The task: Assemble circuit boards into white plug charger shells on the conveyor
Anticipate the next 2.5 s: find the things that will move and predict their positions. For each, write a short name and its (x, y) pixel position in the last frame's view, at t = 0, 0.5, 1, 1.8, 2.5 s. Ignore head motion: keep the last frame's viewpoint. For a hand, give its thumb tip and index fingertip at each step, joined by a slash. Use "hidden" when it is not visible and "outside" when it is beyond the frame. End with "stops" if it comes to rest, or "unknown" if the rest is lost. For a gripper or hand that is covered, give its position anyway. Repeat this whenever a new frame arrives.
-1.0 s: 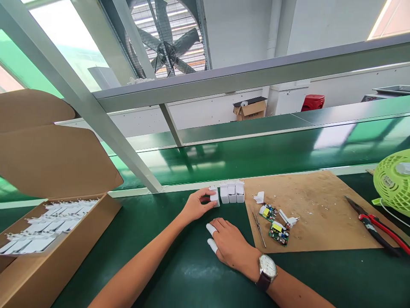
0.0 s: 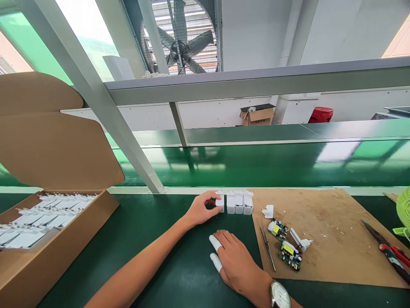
bunch of white plug chargers: (235, 203) (235, 203) (235, 203) (235, 200) (225, 202)
white plug charger: (248, 203) (248, 203) (248, 203) (249, 199) (239, 203)
left hand: (221, 209)/(220, 201) (224, 213)/(222, 194) (226, 209)/(224, 198) (229, 210)/(223, 190) (232, 215)/(208, 182)
right hand: (216, 258)/(210, 241) (217, 262)/(211, 249) (217, 259)/(216, 248) (249, 215)/(247, 199) (243, 217)/(243, 206)

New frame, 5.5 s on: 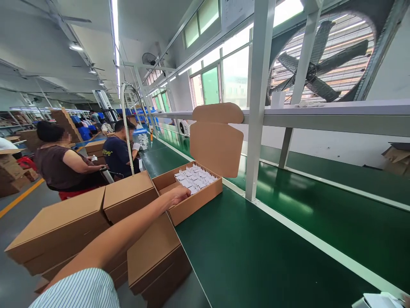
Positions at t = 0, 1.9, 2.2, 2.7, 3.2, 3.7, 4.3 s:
white plug charger: hidden hidden hidden (383, 292) (383, 288) (380, 271) (386, 277)
left hand: (195, 189)/(194, 192) (192, 208)/(198, 204) (193, 206)/(197, 203) unknown

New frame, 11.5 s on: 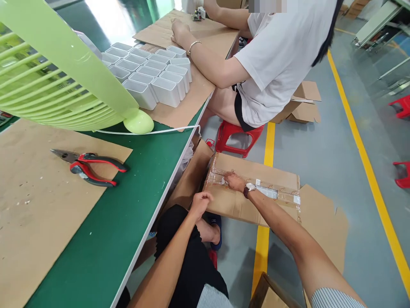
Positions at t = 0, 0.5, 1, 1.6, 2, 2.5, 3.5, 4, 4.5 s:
left hand: (211, 195)/(212, 193) (214, 193)/(210, 186) (216, 194)/(212, 192) (221, 190)/(213, 198) (219, 189)/(214, 194) (221, 192)/(215, 198) (233, 198)/(235, 199) stops
right hand: (223, 187)/(223, 182) (249, 190)/(250, 185) (250, 193)/(250, 188) (276, 196)/(276, 190) (284, 199)/(284, 193) (308, 202)/(309, 196) (289, 199)/(290, 193) (283, 200)/(283, 194) (276, 198)/(277, 192)

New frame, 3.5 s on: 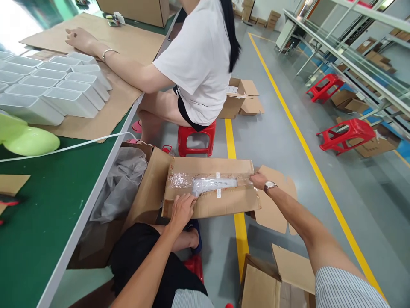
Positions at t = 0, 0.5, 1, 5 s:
taped cardboard box of white shells: (211, 187) (211, 186) (211, 186) (215, 200)
left hand: (194, 200)/(197, 201) (195, 201)/(197, 201) (196, 198)/(197, 200) (176, 210)/(174, 204)
right hand: (246, 185)/(246, 180) (241, 188)/(242, 182) (237, 187)/(237, 182) unknown

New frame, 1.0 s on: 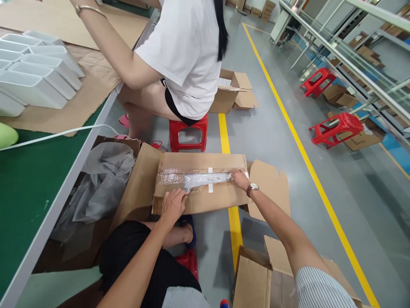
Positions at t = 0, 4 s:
taped cardboard box of white shells: (202, 181) (206, 195)
left hand: (186, 194)/(187, 196) (165, 207)/(163, 201)

